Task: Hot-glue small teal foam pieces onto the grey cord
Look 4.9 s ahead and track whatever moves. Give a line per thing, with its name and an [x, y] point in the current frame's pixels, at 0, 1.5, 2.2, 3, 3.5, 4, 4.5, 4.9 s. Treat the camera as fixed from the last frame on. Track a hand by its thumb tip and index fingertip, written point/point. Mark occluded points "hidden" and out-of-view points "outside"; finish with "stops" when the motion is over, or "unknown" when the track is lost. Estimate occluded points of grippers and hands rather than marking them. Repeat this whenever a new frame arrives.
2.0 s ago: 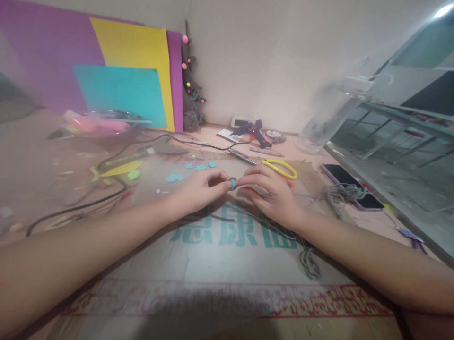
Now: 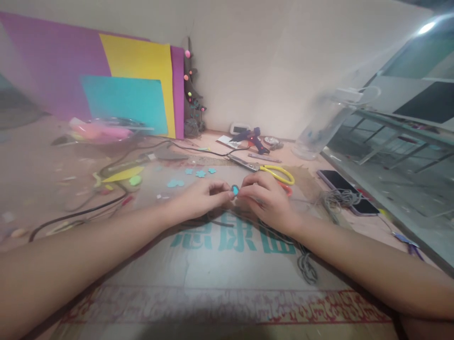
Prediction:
left hand: [236, 195]/[231, 204] [234, 189]/[230, 194] [236, 193]/[231, 196] [235, 194]/[232, 201] [234, 189]/[228, 197] [234, 189]/[230, 196] [231, 187]/[227, 195] [234, 190]/[230, 196]
right hand: [244, 194]/[238, 198] [238, 188]/[240, 194] [239, 188]/[242, 194] [240, 186]/[241, 193] [243, 182]/[242, 192] [240, 187]/[240, 191] [240, 185]/[239, 189] [237, 190]/[239, 194]

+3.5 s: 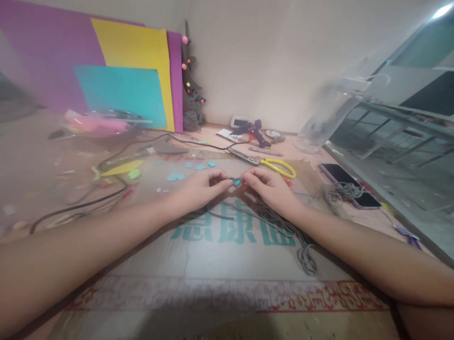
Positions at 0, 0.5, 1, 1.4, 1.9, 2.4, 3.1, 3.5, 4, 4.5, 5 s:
teal foam heart with cord loop: [237, 182] [237, 181] [235, 180] [236, 185] [236, 184] [233, 180] [200, 167] [184, 161] stops
right hand: [243, 175]/[242, 185] [240, 181]/[241, 184] [240, 178]/[240, 182] [238, 183]/[239, 187] [238, 181]/[240, 186] [240, 177]/[238, 185] [239, 180]/[239, 185] [239, 181]/[237, 187] [239, 182]/[238, 187] stops

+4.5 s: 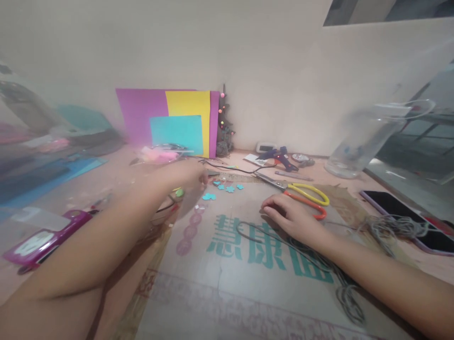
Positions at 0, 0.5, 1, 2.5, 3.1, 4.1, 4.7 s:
small teal foam piece: [212, 196] [212, 196] [221, 194] [266, 206] hidden hidden hidden
left hand: [199, 188]/[205, 189] [208, 196]/[214, 195] [217, 192]/[220, 192] [263, 215]/[255, 210] [256, 195]/[252, 206] [253, 229]/[251, 234] [272, 203]/[269, 207]
right hand: [266, 208]/[264, 212] [265, 208]/[263, 213] [265, 209]/[263, 212] [267, 206]/[270, 212] [259, 229]/[260, 220] [295, 192]/[288, 181] [293, 199]/[285, 183]

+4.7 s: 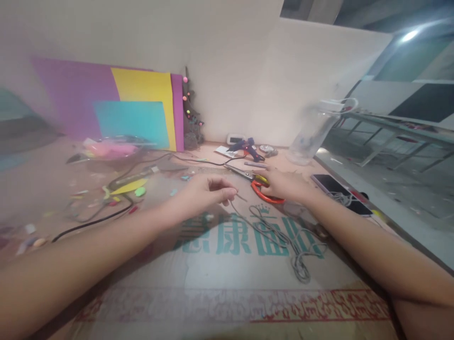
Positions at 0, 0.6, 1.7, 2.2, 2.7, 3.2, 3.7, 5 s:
grey cord: [282, 239] [282, 239] [279, 250] stops
left hand: [238, 192]/[236, 196] [229, 171]/[232, 182] [223, 166]/[223, 171] [226, 164]/[228, 169] [223, 159]/[225, 169] [220, 154]/[224, 166] [224, 162]/[228, 169] [223, 167]/[225, 177]
right hand: [260, 186]/[253, 172] [261, 181]/[254, 168] [239, 198]/[240, 176] [237, 201]/[239, 179] [239, 200]/[241, 179] [241, 200]/[240, 175] [240, 204]/[239, 176] [241, 207]/[241, 179]

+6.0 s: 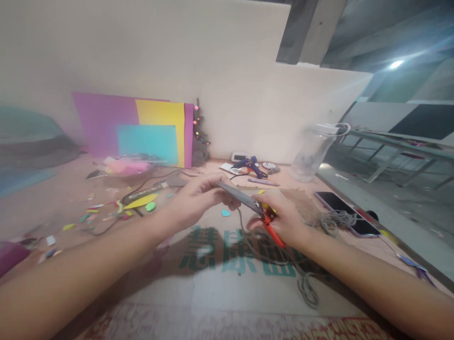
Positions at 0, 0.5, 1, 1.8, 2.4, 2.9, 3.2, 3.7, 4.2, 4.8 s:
scissors with yellow and orange handles: [261, 210] [261, 205] [259, 207] [262, 208] [262, 204] [263, 196] [254, 197] stops
dark blue hot glue gun: [249, 163] [249, 163] [249, 163] [249, 163] [249, 163] [249, 163] [249, 163] [249, 163] [249, 163] [259, 159]
left hand: [233, 192]/[234, 202] [233, 186]/[232, 200] [232, 190]/[235, 199] [231, 188]/[229, 204] [231, 180]/[230, 198] [237, 186]/[235, 192] [241, 199]/[239, 200] [242, 216]/[240, 219] [225, 209]/[225, 202] [224, 213]/[228, 212]
right hand: [246, 229]/[248, 204] [249, 224]/[249, 195] [245, 226]/[248, 200] [247, 223]/[248, 199] [249, 218]/[250, 195] [249, 201]/[251, 187] [253, 205]/[250, 187] [263, 186]/[261, 179] [251, 172]/[252, 167] [262, 168]/[263, 168]

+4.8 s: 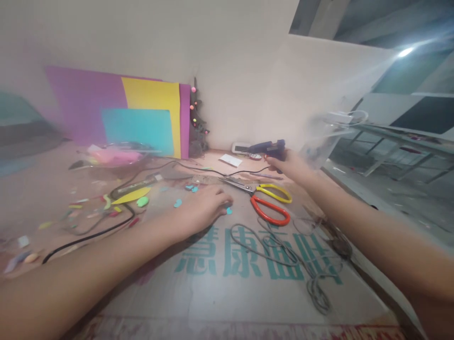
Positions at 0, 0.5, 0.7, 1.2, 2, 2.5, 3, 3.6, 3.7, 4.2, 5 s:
small teal foam piece: [229, 211] [229, 211] [229, 211] [229, 211] [229, 211] [229, 211] [226, 212] [228, 211] [227, 210] [229, 210] [241, 211]
dark blue hot glue gun: [270, 148] [276, 185] [277, 189] [282, 192] [284, 183] [283, 185] [278, 191] [277, 192] [277, 192] [276, 190] [293, 181]
left hand: [225, 209]/[229, 207] [223, 208]/[225, 210] [233, 229]/[234, 237] [249, 248]/[247, 253] [225, 210]/[229, 212] [224, 209]/[228, 210] [225, 210]/[230, 210] [228, 212]/[231, 212] [227, 210]/[229, 211] [228, 209]/[231, 210] [239, 212]/[247, 206]
right hand: [267, 160]/[267, 160] [261, 189]/[263, 194] [261, 189]/[263, 195] [260, 191]/[261, 195] [261, 189]/[263, 200] [260, 189]/[262, 199] [260, 190]/[262, 196] [259, 191]/[264, 202] [259, 191]/[264, 202] [259, 191]/[262, 197] [267, 187]/[271, 193]

